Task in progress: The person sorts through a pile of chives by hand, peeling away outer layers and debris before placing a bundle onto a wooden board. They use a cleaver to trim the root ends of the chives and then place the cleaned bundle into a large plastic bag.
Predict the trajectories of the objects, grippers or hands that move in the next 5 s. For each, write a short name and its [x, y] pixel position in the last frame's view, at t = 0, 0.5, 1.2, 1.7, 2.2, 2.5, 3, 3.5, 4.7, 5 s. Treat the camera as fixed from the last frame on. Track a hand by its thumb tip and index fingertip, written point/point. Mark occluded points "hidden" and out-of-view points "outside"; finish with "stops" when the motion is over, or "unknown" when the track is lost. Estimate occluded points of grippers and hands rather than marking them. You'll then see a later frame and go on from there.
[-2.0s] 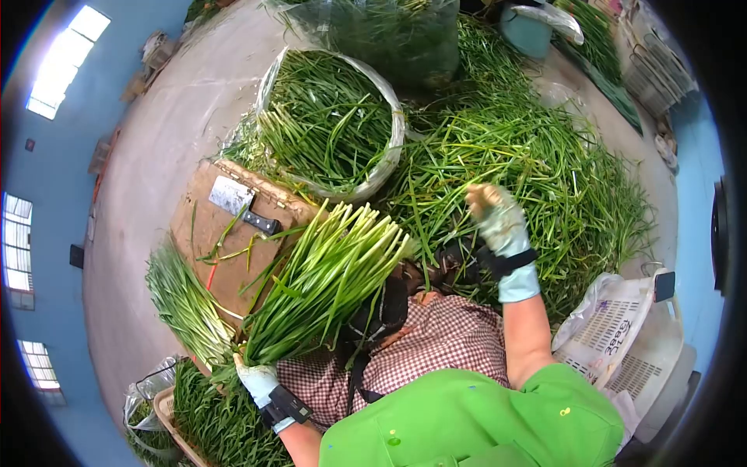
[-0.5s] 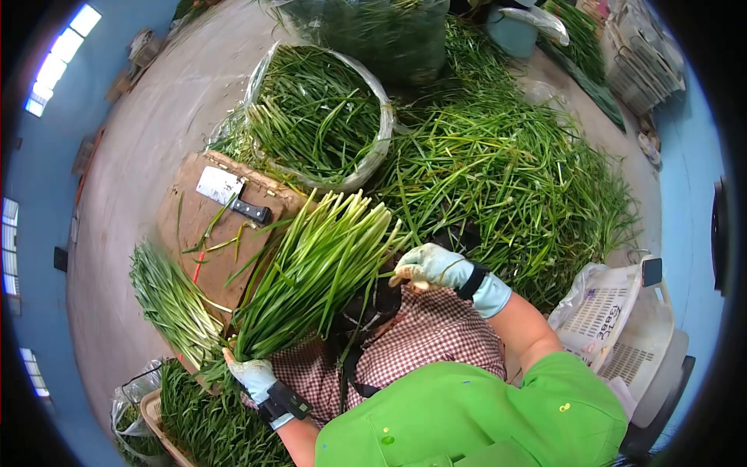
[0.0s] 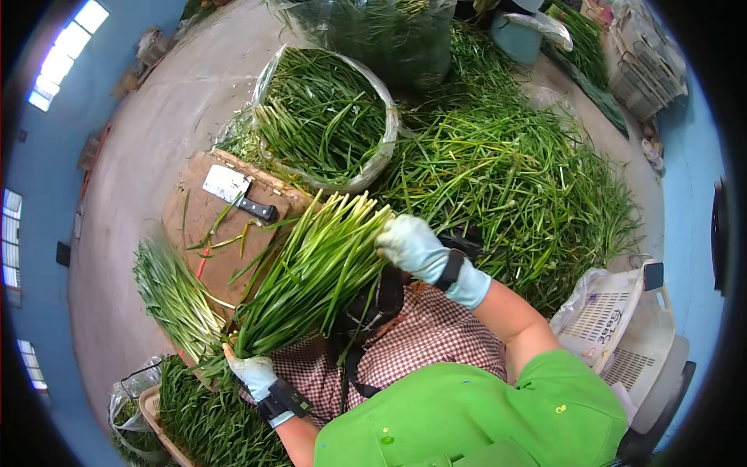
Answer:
large bunch of green chives: [308, 277] [311, 278] [308, 279] [306, 276] [313, 275] [315, 275] [315, 291] stops
left hand: [222, 345]/[233, 335] [221, 343]/[230, 332] [217, 342]/[223, 328] [216, 342]/[223, 330] [215, 342]/[222, 328] [215, 341]/[223, 327] [209, 350]/[214, 334] [214, 345]/[218, 330] stops
right hand: [384, 248]/[384, 243] [489, 168]/[490, 163] [386, 251]/[378, 236] [371, 254]/[369, 245] [400, 213]/[393, 208] [441, 187]/[444, 181] [388, 265]/[383, 258] [385, 260]/[382, 254] [389, 177]/[387, 180] [495, 150]/[501, 133]

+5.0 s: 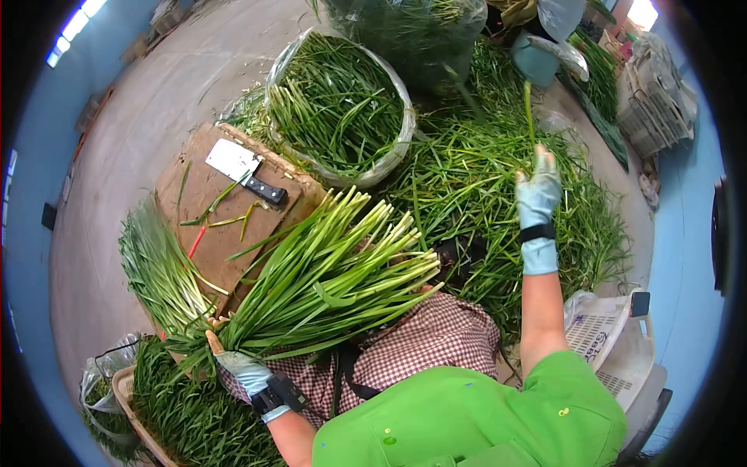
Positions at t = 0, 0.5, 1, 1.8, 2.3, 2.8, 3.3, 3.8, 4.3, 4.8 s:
right hand: [516, 166]/[525, 150] [354, 248]/[356, 245] [495, 169]/[503, 153] [500, 180]/[503, 178] [386, 220]/[383, 219] [486, 178]/[489, 167] [393, 209]/[386, 218] [391, 242]/[391, 239] [483, 212]/[488, 211] [413, 254]/[407, 254]

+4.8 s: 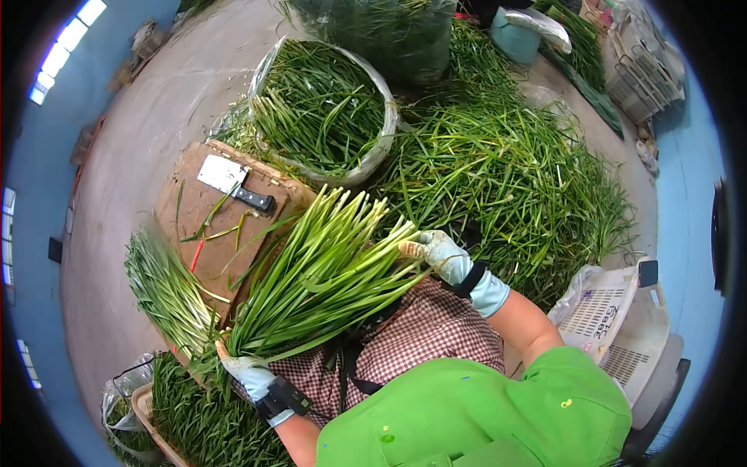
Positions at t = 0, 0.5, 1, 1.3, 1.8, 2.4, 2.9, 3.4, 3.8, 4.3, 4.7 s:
large bunch of green chives: [317, 280] [319, 280] [317, 278] [315, 285] [315, 288] [322, 299] [316, 303] [320, 298] stops
left hand: [216, 344]/[225, 331] [217, 342]/[223, 326] [216, 341]/[221, 327] [210, 347]/[215, 332] [209, 345]/[212, 331] [205, 354]/[210, 346] [200, 356]/[215, 350] [205, 349]/[209, 342] stops
right hand: [400, 245]/[396, 246] [407, 265]/[404, 262] [453, 161]/[465, 134] [381, 221]/[381, 225] [372, 196]/[368, 179] [445, 212]/[443, 206] [338, 244]/[338, 236] [355, 224]/[357, 215] [394, 172]/[387, 155] [358, 232]/[366, 230] [367, 192]/[374, 188]

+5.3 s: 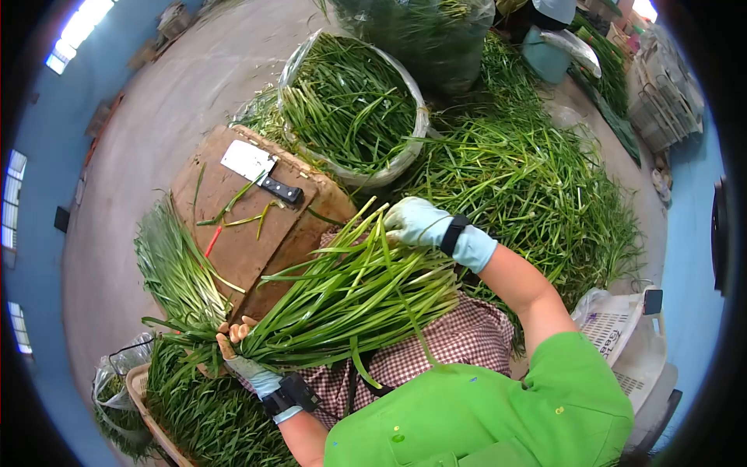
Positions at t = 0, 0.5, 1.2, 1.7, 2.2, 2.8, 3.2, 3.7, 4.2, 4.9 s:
large bunch of green chives: [341, 295] [339, 295] [337, 300] [338, 296] [338, 297] [334, 304] [336, 301] [335, 301] [331, 302] [320, 308]
right hand: [389, 237]/[389, 228] [373, 236]/[375, 235] [361, 234]/[357, 230] [385, 218]/[394, 217] [379, 191]/[372, 210] [342, 245]/[346, 254] [359, 245]/[373, 241] [371, 236]/[384, 255] [381, 219]/[381, 238] [357, 271]/[354, 243]

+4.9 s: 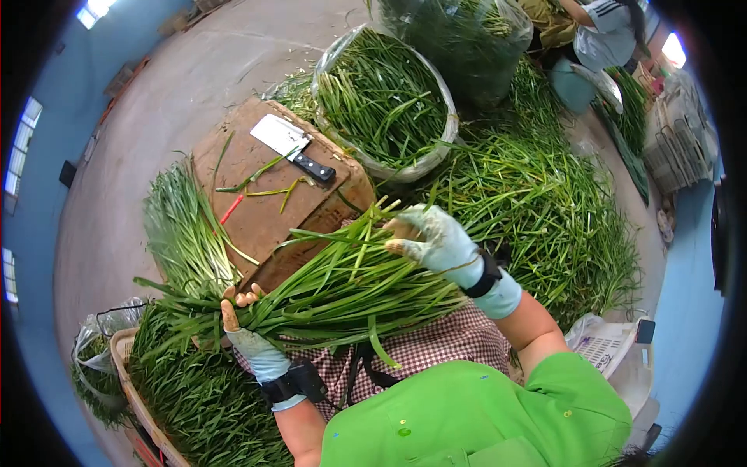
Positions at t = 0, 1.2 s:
large bunch of green chives: [341, 287] [477, 157]
left hand: [221, 304]/[229, 289] [300, 286]/[295, 244]
right hand: [390, 252]/[390, 225] [542, 10]/[504, 5]

